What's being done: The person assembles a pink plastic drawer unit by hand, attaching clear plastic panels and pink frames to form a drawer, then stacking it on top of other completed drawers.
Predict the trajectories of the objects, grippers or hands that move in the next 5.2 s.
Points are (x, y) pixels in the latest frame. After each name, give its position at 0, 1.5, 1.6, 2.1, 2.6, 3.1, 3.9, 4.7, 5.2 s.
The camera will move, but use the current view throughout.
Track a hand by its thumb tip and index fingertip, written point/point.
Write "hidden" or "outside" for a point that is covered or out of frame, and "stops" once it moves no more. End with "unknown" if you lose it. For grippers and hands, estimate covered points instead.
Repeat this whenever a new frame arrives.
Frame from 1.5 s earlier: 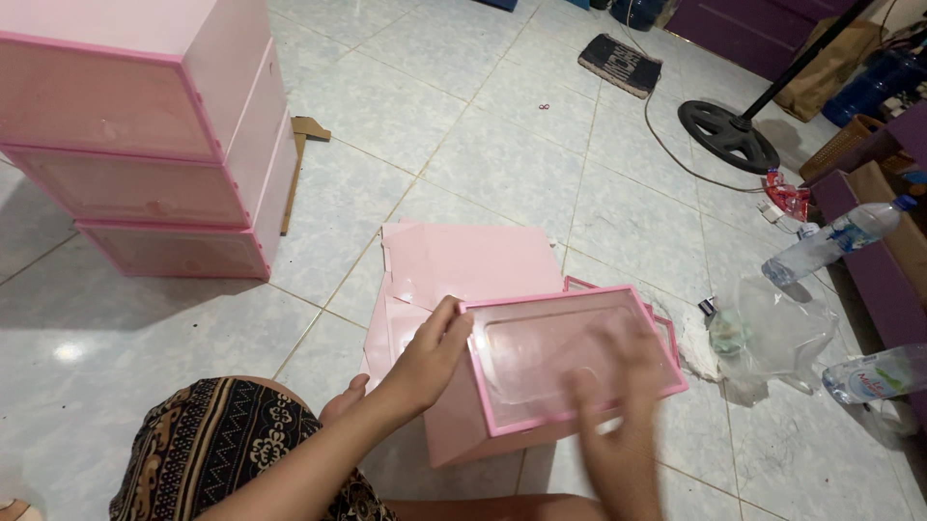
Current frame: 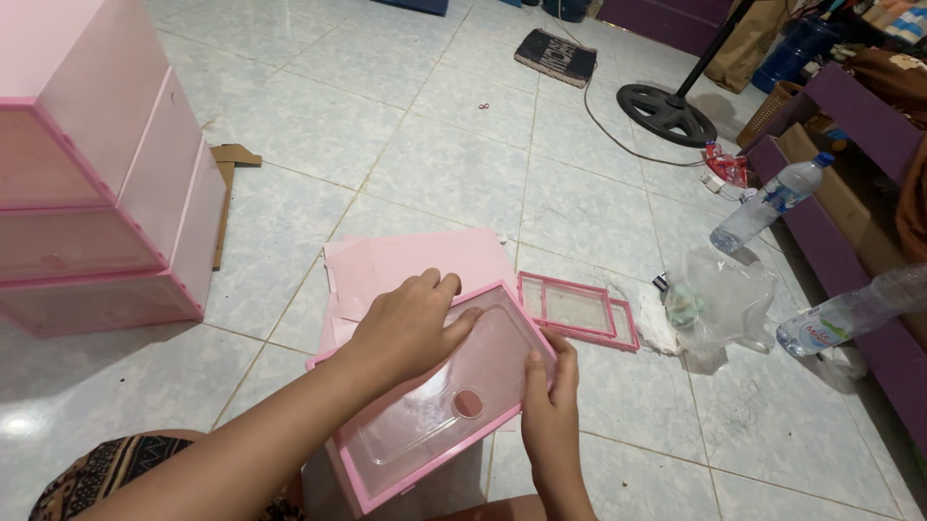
pink plastic box with clear front panel: (430, 405) (442, 365) (443, 366) (441, 368) (440, 387) (440, 388) (429, 362) (366, 334) (404, 342)
left hand: (477, 314)/(447, 301) (473, 351)/(483, 314) (431, 346)/(441, 323) (420, 395)/(430, 351) (440, 424)/(436, 386) (444, 424)/(438, 389) (408, 316)/(392, 286) (383, 313)/(364, 289) (439, 374)/(421, 344)
right hand: (536, 356)/(541, 336) (547, 369)/(546, 346) (549, 370)/(553, 345) (549, 365)/(559, 340) (568, 363)/(589, 332) (531, 451)/(548, 411) (538, 332)/(538, 291) (425, 314)/(430, 238) (471, 364)/(496, 334)

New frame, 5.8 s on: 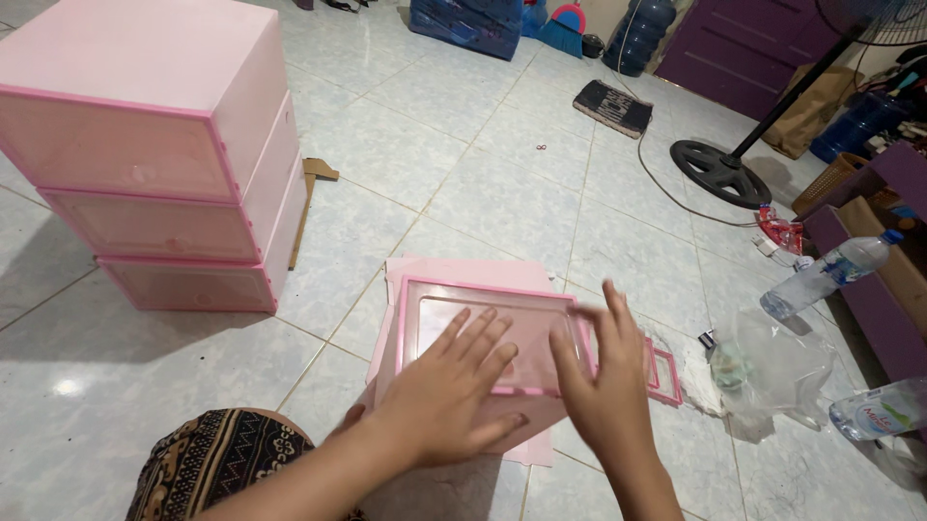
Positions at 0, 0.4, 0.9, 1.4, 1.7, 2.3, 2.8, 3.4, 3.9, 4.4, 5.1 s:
pink plastic box with clear front panel: (478, 365) (478, 367) (477, 372) (485, 371) (488, 369) (483, 369) (485, 381) (513, 372) (534, 390) (469, 379) (493, 403)
left hand: (522, 416)/(510, 340) (473, 301)/(443, 260) (417, 281)/(422, 300) (414, 277)/(423, 272) (415, 284)/(426, 270) (421, 301)/(411, 274) (423, 303)/(411, 278) (395, 332)/(387, 306) (392, 331)/(396, 311) (439, 335)/(421, 315) (469, 354)/(450, 328)
right hand: (559, 341)/(577, 314) (530, 311)/(542, 283) (522, 312)/(533, 285) (444, 322)/(449, 284) (444, 320)/(444, 281) (515, 330)/(512, 320) (521, 388)/(514, 370) (561, 388)/(593, 336) (668, 423)/(647, 407) (542, 428)/(526, 427) (563, 374)/(576, 350)

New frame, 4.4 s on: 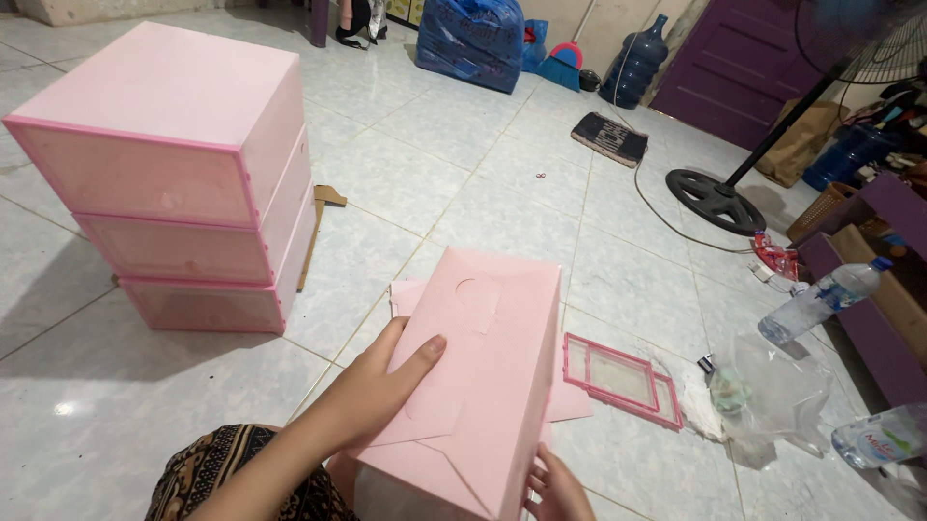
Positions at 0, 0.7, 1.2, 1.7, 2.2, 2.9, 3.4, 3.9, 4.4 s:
pink plastic box with clear front panel: (471, 391) (493, 411) (500, 412) (495, 415) (494, 416) (495, 418) (499, 415) stops
left hand: (442, 342)/(425, 326) (470, 363)/(453, 340) (476, 359)/(464, 330) (486, 319)/(473, 334) (490, 303)/(472, 312) (487, 317)/(480, 299) (475, 348)/(466, 341) (476, 380)/(461, 360) (463, 395)/(448, 366)
right hand: (543, 444)/(527, 443) (559, 383)/(572, 362) (550, 399)/(580, 365) stops

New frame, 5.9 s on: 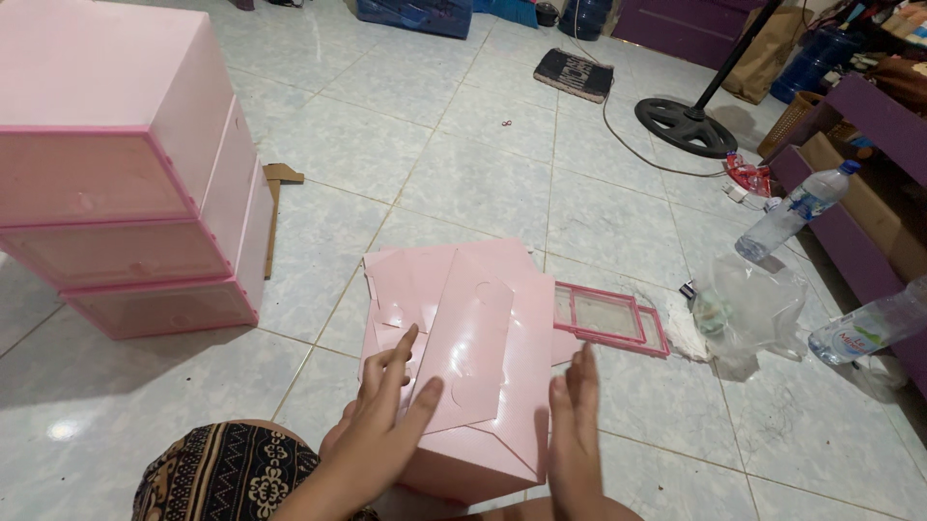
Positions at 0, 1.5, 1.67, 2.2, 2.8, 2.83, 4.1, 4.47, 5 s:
pink plastic box with clear front panel: (471, 384) (479, 344) (480, 350) (472, 361) (470, 359) (471, 359) (472, 381) (465, 380) (486, 404)
left hand: (434, 390)/(411, 338) (430, 430)/(407, 341) (435, 447)/(415, 356) (460, 408)/(442, 324) (423, 364)/(410, 311) (422, 363)/(411, 310) (410, 349)/(451, 325) (448, 386)/(448, 331) (453, 398)/(449, 327)
right hand: (554, 380)/(585, 344) (497, 428)/(559, 361) (491, 432)/(533, 371) (493, 392)/(552, 319) (506, 383)/(531, 335) (517, 381)/(538, 336) (600, 353)/(618, 324) (521, 344)/(560, 304) (549, 385)/(576, 334)

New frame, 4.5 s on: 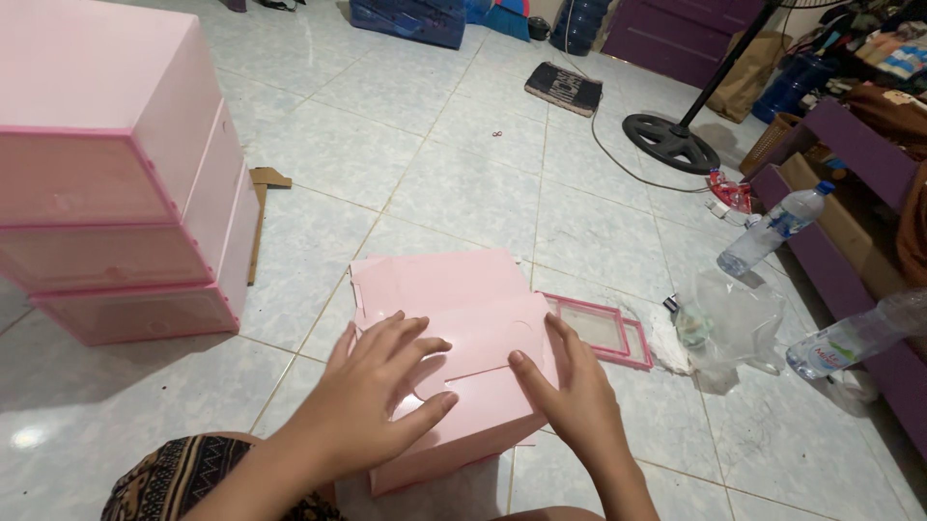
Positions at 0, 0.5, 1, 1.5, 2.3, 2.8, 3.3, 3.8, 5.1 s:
pink plastic box with clear front panel: (456, 394) (477, 419) (477, 417) (476, 420) (481, 407) (485, 368) (483, 310) (465, 424) (468, 424)
left hand: (439, 401)/(440, 344) (444, 413)/(441, 340) (431, 386)/(452, 333) (431, 392)/(434, 374) (397, 336)/(384, 322) (393, 331)/(387, 334) (388, 333)/(385, 283) (396, 382)/(367, 354) (433, 372)/(401, 331)
right hand: (514, 358)/(553, 317) (541, 400)/(568, 347) (543, 384)/(540, 339) (566, 362)/(574, 326) (592, 371)/(584, 392) (613, 361)/(568, 366) (590, 379)/(575, 357) (548, 398)/(552, 404) (488, 344)/(487, 347)

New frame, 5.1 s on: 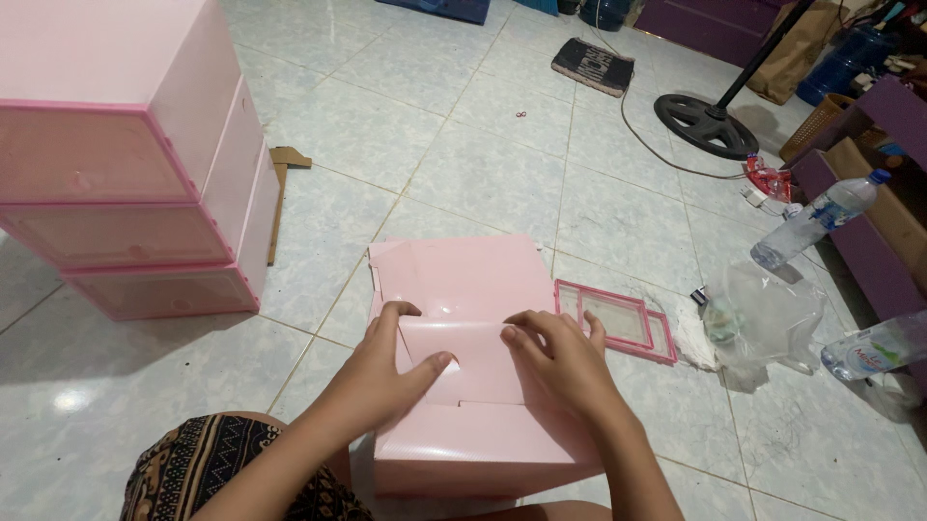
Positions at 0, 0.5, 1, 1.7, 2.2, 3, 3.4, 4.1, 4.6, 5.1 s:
pink plastic box with clear front panel: (485, 412) (482, 418) (483, 419) (488, 421) (489, 421) (485, 423) (487, 427) (487, 424) (487, 422) (503, 388)
left hand: (451, 359)/(419, 314) (473, 335)/(469, 336) (452, 333)/(442, 328) (433, 334)/(428, 334) (417, 332)/(418, 331) (397, 376)/(395, 359) (433, 420)/(404, 401) (416, 409)/(400, 389) (407, 355)/(377, 329) (387, 292)/(396, 320)
right hand: (508, 332)/(507, 335) (504, 339)/(505, 338) (482, 333)/(479, 339) (531, 340)/(527, 354) (565, 337)/(554, 341) (610, 384)/(610, 360) (562, 415)/(555, 410) (573, 420)/(595, 391) (603, 402)/(615, 384) (642, 389)/(624, 366)

